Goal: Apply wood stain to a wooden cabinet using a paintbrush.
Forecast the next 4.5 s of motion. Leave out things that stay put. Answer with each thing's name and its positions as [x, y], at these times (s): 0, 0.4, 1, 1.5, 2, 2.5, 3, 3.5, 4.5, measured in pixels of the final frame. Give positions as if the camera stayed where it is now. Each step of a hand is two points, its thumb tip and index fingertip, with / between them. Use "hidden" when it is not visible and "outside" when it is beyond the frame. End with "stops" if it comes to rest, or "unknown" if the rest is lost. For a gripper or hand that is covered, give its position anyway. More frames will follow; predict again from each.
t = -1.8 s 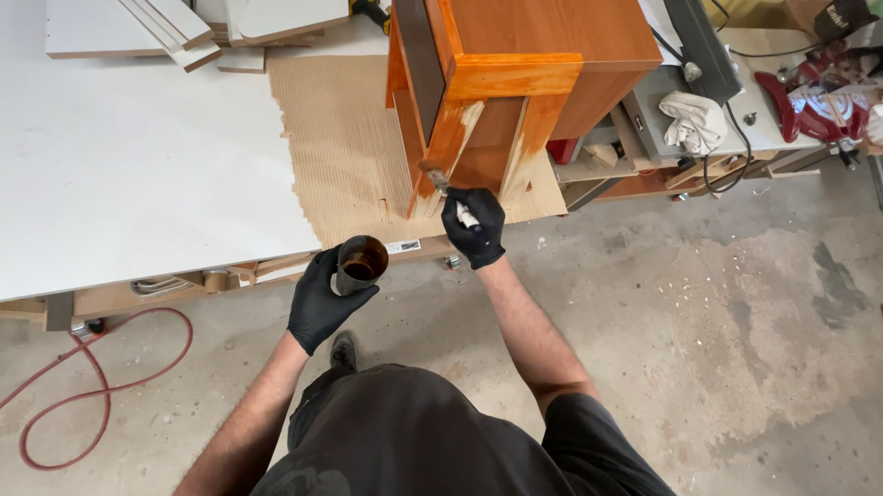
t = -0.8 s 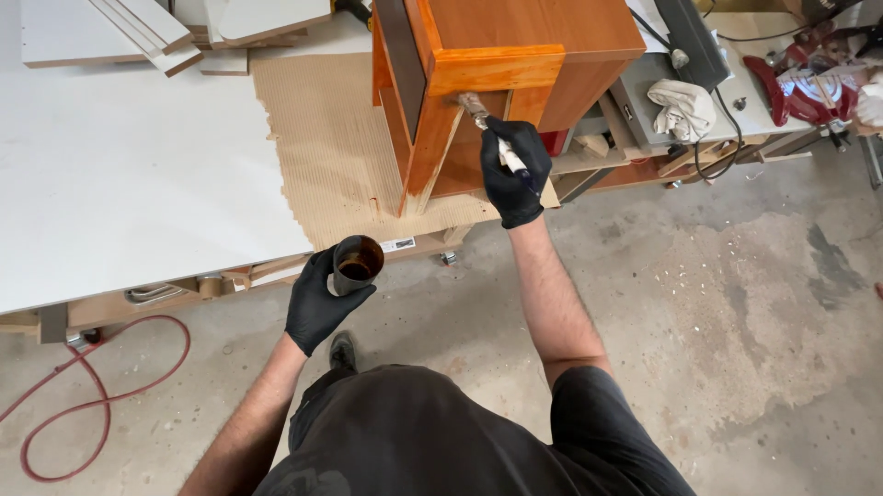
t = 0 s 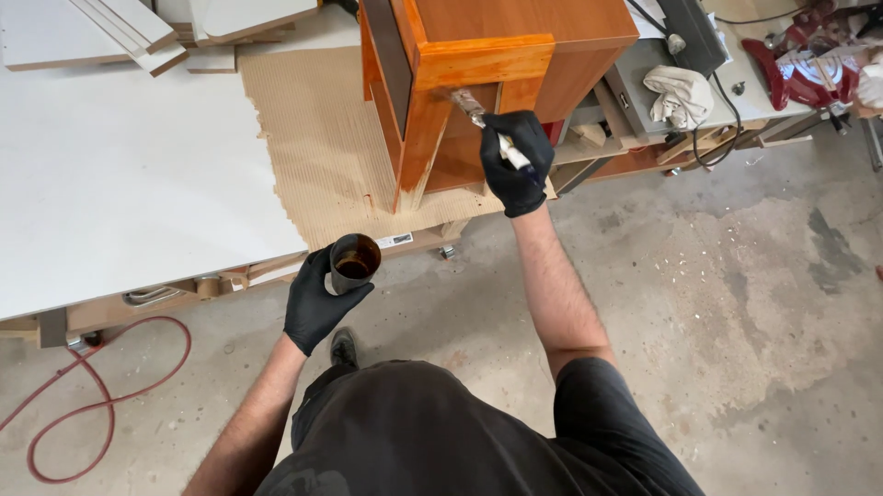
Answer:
white-handled paintbrush: [495, 134] [444, 203] [468, 175] [468, 180] [471, 173] [467, 216] [423, 244] [444, 219] [409, 242]
dark cup of wood stain: [353, 262] [350, 262] [355, 262] [351, 262] [352, 263] [339, 239] [302, 179] [302, 174] [301, 171]
left hand: [370, 286]/[345, 250] [368, 285]/[340, 250] [370, 284]/[344, 249] [369, 284]/[340, 249] [370, 285]/[342, 249] [355, 262]/[333, 229] [300, 211]/[303, 168] [295, 204]/[302, 162] [294, 201]/[303, 157]
right hand: [485, 125]/[484, 118] [442, 198]/[441, 192] [465, 175]/[465, 167] [460, 174]/[461, 169] [460, 167]/[463, 163] [471, 215]/[469, 208] [426, 239]/[428, 239] [449, 222]/[451, 214] [412, 236]/[415, 237]

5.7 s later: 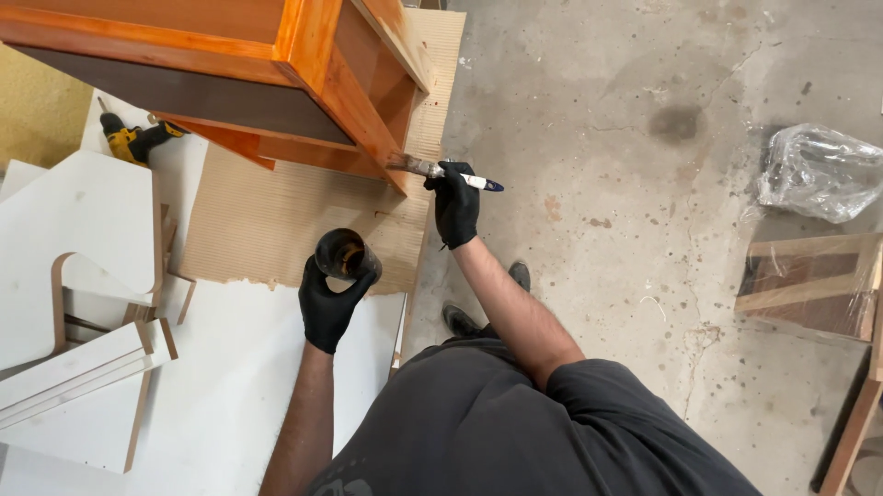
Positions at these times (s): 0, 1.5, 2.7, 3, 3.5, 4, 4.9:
white-handled paintbrush: [444, 172] [431, 85] [443, 187] [436, 177] [440, 176] [442, 183] [437, 187]
right hand: [451, 164]/[445, 163] [423, 69]/[417, 70] [439, 181]/[438, 180] [426, 172]/[425, 168] [436, 168]/[434, 172] [440, 179]/[435, 177] [433, 183]/[432, 178]

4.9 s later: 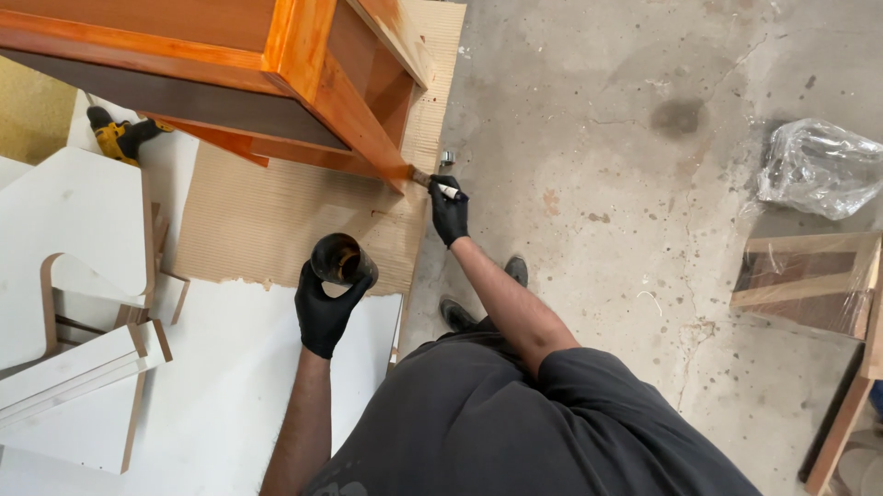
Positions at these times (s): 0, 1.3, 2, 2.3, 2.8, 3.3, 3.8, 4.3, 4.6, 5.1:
dark cup of wood stain: [341, 260] [344, 257] [342, 256] [342, 254] [344, 254] [346, 253] [348, 249] [349, 248] [351, 244] [347, 251]
left hand: [370, 281]/[328, 252] [373, 277]/[330, 249] [371, 277]/[331, 249] [370, 276]/[329, 248] [371, 275]/[330, 245] [373, 273]/[333, 244] [377, 271]/[336, 241] [375, 270]/[334, 240] [378, 267]/[337, 237] [374, 272]/[334, 245]
right hand: [432, 180]/[432, 176] [424, 191]/[423, 192] [422, 192]/[421, 191] [427, 188]/[427, 189] [438, 189]/[436, 187] [454, 173]/[451, 170] [423, 179]/[421, 176] [436, 184]/[435, 182] [433, 193]/[430, 190] [440, 174]/[438, 172]

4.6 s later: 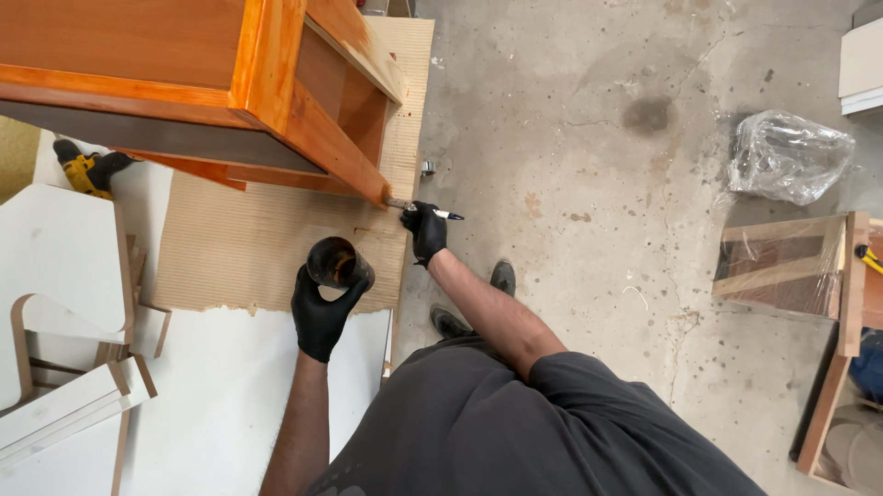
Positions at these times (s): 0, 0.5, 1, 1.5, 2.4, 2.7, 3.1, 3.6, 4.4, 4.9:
white-handled paintbrush: [421, 208] [428, 197] [421, 194] [424, 212] [413, 184] [401, 124] [422, 62] outside outside [544, 25]
dark cup of wood stain: [337, 263] [333, 271] [331, 274] [329, 276] [330, 278] [345, 271] [376, 242] [447, 233] [509, 201] [508, 152]
left hand: [365, 284]/[322, 257] [361, 289]/[319, 265] [360, 294]/[316, 269] [359, 295]/[314, 271] [359, 297]/[317, 275] [369, 287]/[327, 268] [409, 242]/[357, 239] [474, 213]/[429, 239] [536, 188]/[489, 212] [521, 147]/[483, 170]
right hand: [416, 205]/[413, 202] [421, 187]/[420, 185] [416, 191]/[415, 192] [418, 206]/[416, 204] [404, 176]/[399, 177] [378, 114]/[374, 111] [389, 92]/[385, 82] outside outside [554, 41]/[535, 33]

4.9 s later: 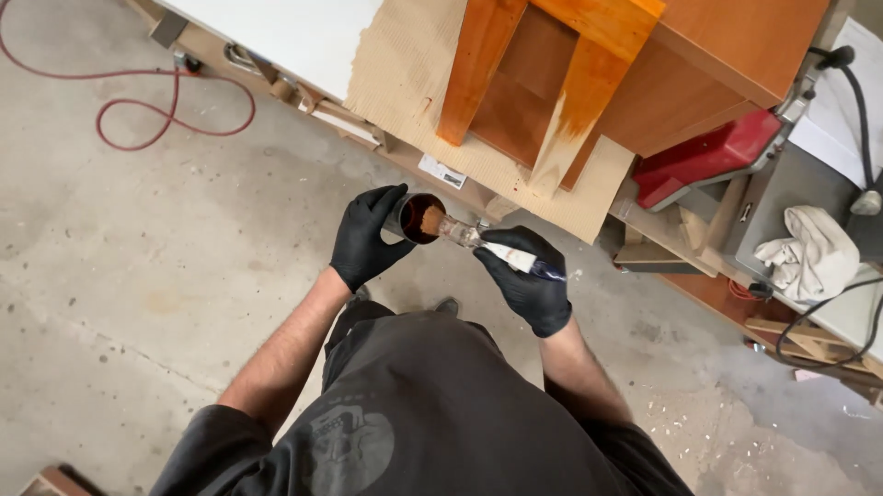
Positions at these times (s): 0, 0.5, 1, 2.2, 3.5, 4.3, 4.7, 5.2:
white-handled paintbrush: [487, 244] [424, 240] [445, 223] [503, 219] [516, 138] [515, 101] [515, 108] [508, 129]
dark cup of wood stain: [417, 218] [407, 233] [381, 220] [379, 181] [376, 108] [369, 114] [377, 113] [376, 116]
left hand: [419, 236]/[406, 184] [404, 253]/[395, 200] [379, 241]/[367, 191] [389, 208]/[374, 161] [384, 140]/[372, 93] [378, 150]/[362, 103] [385, 148]/[369, 98] [385, 150]/[368, 99]
right hand: [472, 251]/[482, 232] [419, 239]/[416, 226] [434, 221]/[438, 213] [493, 215]/[504, 204] [503, 131]/[521, 126] [501, 101]/[517, 89] [503, 105]/[518, 95] [495, 129]/[509, 120]

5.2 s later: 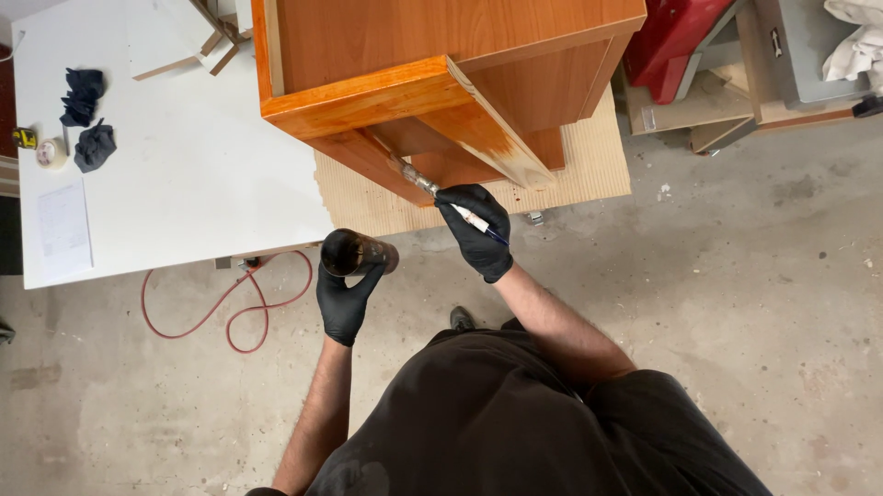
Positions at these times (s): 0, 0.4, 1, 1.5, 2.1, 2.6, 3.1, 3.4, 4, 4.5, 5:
white-handled paintbrush: [448, 201] [444, 197] [452, 204] [450, 202] [428, 183] [425, 185] [434, 191] [426, 188] [423, 184] [421, 186] [446, 202]
right hand: [439, 208]/[443, 195] [433, 205]/[435, 191] [443, 209]/[443, 197] [441, 207]/[439, 195] [413, 191]/[416, 173] [413, 194]/[413, 178] [422, 197]/[424, 182] [413, 196]/[415, 179] [413, 190]/[412, 175] [412, 195]/[414, 180] [437, 209]/[436, 195]

